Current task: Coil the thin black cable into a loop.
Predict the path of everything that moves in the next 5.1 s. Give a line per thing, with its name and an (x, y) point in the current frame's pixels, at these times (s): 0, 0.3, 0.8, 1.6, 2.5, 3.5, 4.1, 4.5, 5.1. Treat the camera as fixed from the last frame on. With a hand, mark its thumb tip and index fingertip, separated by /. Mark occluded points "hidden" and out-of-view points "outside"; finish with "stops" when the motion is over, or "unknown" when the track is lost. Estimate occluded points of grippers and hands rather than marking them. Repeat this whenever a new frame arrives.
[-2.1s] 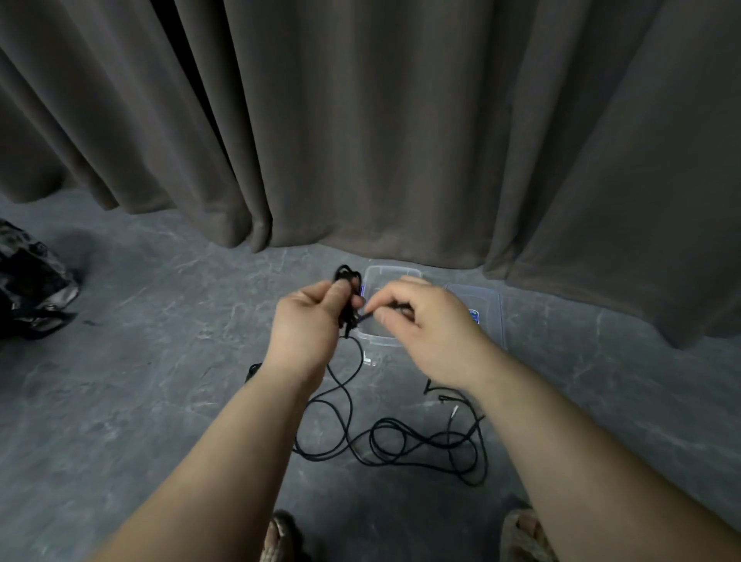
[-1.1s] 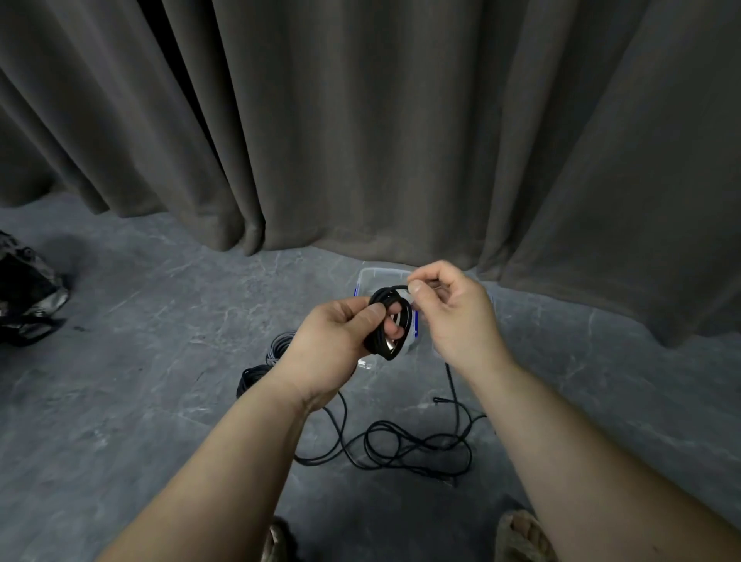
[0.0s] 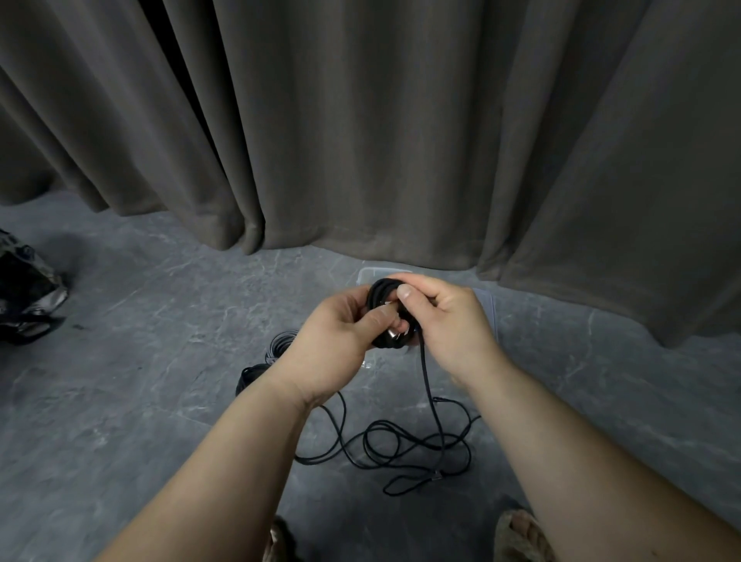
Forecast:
black cable with metal connectors: (391, 311) (390, 310) (328, 282) (381, 315) (391, 312) (343, 289) (360, 308) (385, 325) (384, 311)
left hand: (391, 307)/(406, 305) (384, 299)/(403, 315) (315, 273)/(323, 271) (371, 296)/(392, 309) (382, 304)/(401, 310) (332, 278)/(345, 273) (358, 293)/(373, 296) (389, 319)/(401, 328) (373, 304)/(389, 304)
right hand: (400, 286)/(382, 275) (398, 283)/(383, 277) (409, 310)/(407, 306) (380, 300)/(393, 292) (399, 277)/(382, 294) (402, 306)/(407, 316) (375, 316)/(363, 312) (389, 313)/(390, 306) (405, 278)/(390, 277)

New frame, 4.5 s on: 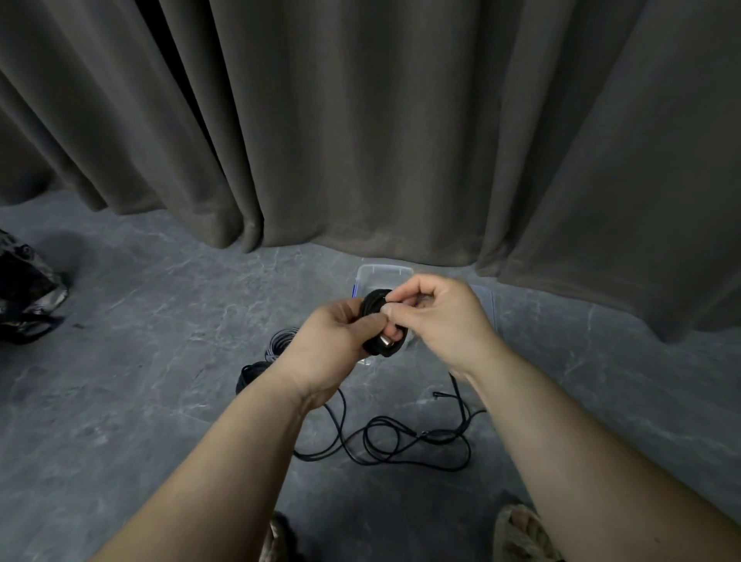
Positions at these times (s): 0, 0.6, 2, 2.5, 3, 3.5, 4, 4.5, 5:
black cable with metal connectors: (381, 322) (381, 307) (383, 301) (386, 301) (379, 302) (342, 283) (307, 276) (356, 289) (368, 292)
left hand: (385, 316)/(398, 325) (369, 301)/(385, 301) (378, 302)/(393, 290) (377, 287)/(390, 290) (371, 280)/(383, 297) (326, 267)/(334, 280) (292, 263)/(298, 271) (336, 272)/(345, 287) (349, 273)/(359, 290)
right hand: (386, 310)/(386, 303) (401, 274)/(386, 273) (401, 279)/(384, 266) (401, 277)/(385, 266) (394, 278)/(383, 271) (408, 282)/(424, 302) (392, 336)/(380, 334) (444, 270)/(436, 261) (443, 264)/(432, 260)

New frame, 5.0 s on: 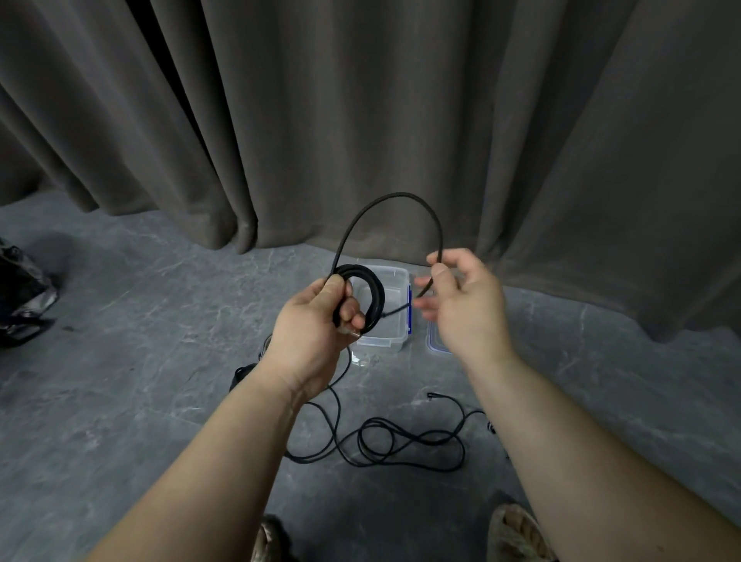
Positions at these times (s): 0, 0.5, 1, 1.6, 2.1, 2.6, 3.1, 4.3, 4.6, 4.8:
black cable with metal connectors: (360, 294) (351, 289) (271, 275) (383, 312) (387, 317) (385, 313) (386, 312) (346, 291) stops
left hand: (341, 274)/(351, 292) (329, 272)/(341, 287) (254, 267)/(257, 274) (366, 292)/(373, 311) (372, 299)/(382, 319) (370, 295)/(382, 312) (367, 292)/(388, 303) (330, 277)/(341, 290) (322, 273)/(333, 287) (323, 273)/(334, 287)
right hand: (435, 266)/(424, 262) (438, 279)/(428, 261) (436, 334)/(426, 340) (424, 271)/(427, 273) (423, 276)/(417, 273) (399, 293)/(396, 288) (366, 316)/(373, 302) (375, 302)/(369, 294) (403, 287)/(395, 297) (369, 301)/(361, 300)

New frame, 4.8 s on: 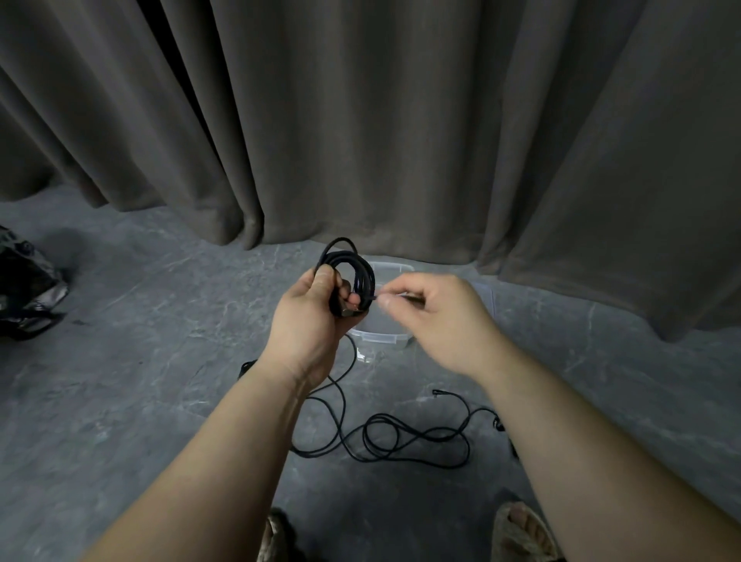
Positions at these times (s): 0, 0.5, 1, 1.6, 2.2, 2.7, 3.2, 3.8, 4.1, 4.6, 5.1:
black cable with metal connectors: (348, 283) (352, 283) (353, 287) (368, 290) (376, 289) (402, 292) (395, 321) (360, 296) (381, 306) (388, 315) (375, 304)
left hand: (331, 267)/(341, 281) (334, 269)/(345, 283) (337, 268)/(345, 284) (353, 259)/(360, 282) (352, 254)/(361, 291) (397, 296)/(403, 299) (395, 289)/(401, 301) (343, 265)/(353, 286) (367, 276)/(375, 293) (378, 287)/(390, 300) (362, 279)/(377, 287)
right hand: (376, 295)/(369, 295) (374, 299)/(371, 304) (390, 290)/(379, 300) (408, 280)/(394, 280) (402, 271)/(386, 259) (418, 260)/(410, 259) (390, 281)/(402, 296) (452, 276)/(465, 311) (422, 268)/(408, 282) (419, 276)/(409, 274) (387, 295)/(387, 271)

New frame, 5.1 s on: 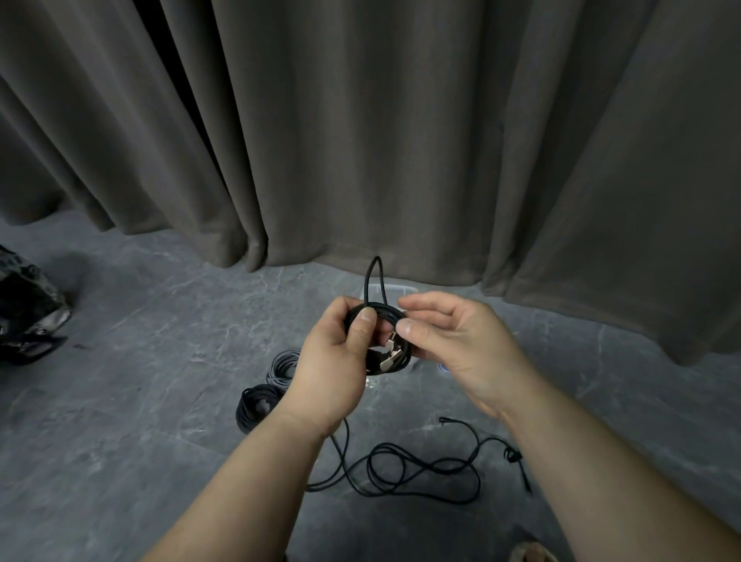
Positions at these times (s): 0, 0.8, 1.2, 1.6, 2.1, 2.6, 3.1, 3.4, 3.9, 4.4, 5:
black cable with metal connectors: (381, 335) (372, 331) (363, 328) (355, 322) (358, 319) (354, 312) (375, 323) (368, 313) (392, 317) (400, 337) (400, 351)
left hand: (368, 309)/(383, 317) (362, 307)/(376, 312) (352, 303)/(362, 311) (340, 295)/(350, 303) (350, 297)/(357, 301) (335, 289)/(341, 290) (362, 304)/(369, 304) (350, 294)/(356, 294) (371, 316)/(367, 312) (395, 314)/(404, 315) (392, 315)/(399, 316)
right hand: (393, 326)/(393, 300) (381, 336)/(372, 314) (418, 293)/(412, 296) (427, 286)/(426, 312) (383, 345)/(383, 356) (434, 291)/(421, 302) (416, 328)/(402, 331) (418, 287)/(421, 315) (434, 280)/(430, 294) (419, 292)/(417, 304) (412, 298)/(416, 310)

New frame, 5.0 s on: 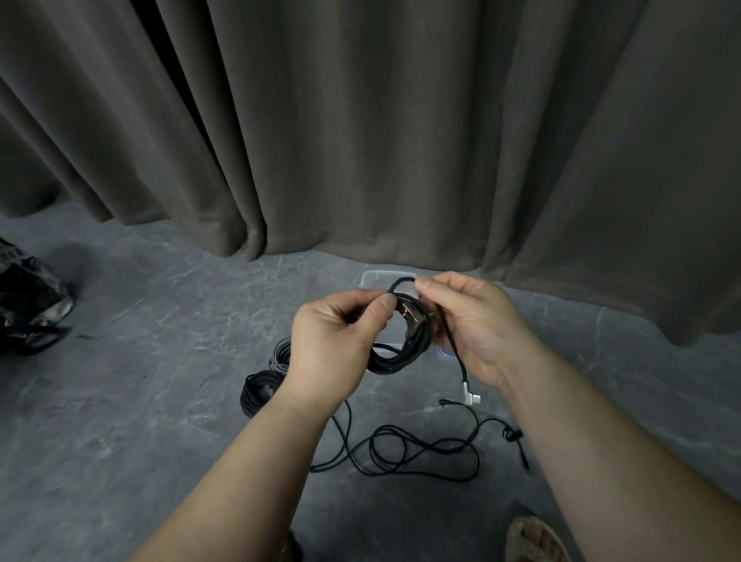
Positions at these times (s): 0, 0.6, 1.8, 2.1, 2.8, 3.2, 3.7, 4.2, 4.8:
black cable with metal connectors: (398, 331) (370, 302) (376, 304) (387, 311) (370, 306) (376, 307) (371, 300) (354, 288) (359, 300)
left hand: (390, 297)/(397, 297) (343, 269)/(352, 273) (352, 274)/(354, 282) (366, 281)/(371, 289) (349, 277)/(353, 286) (358, 283)/(359, 289) (352, 279)/(350, 283) (331, 271)/(325, 266) (341, 278)/(342, 263)
right hand: (410, 280)/(413, 291) (380, 315)/(367, 292) (417, 291)/(414, 299) (406, 284)/(409, 283) (383, 309)/(393, 307) (375, 312)/(385, 288) (388, 290)/(387, 289) (452, 268)/(463, 264) (376, 314)/(372, 324)

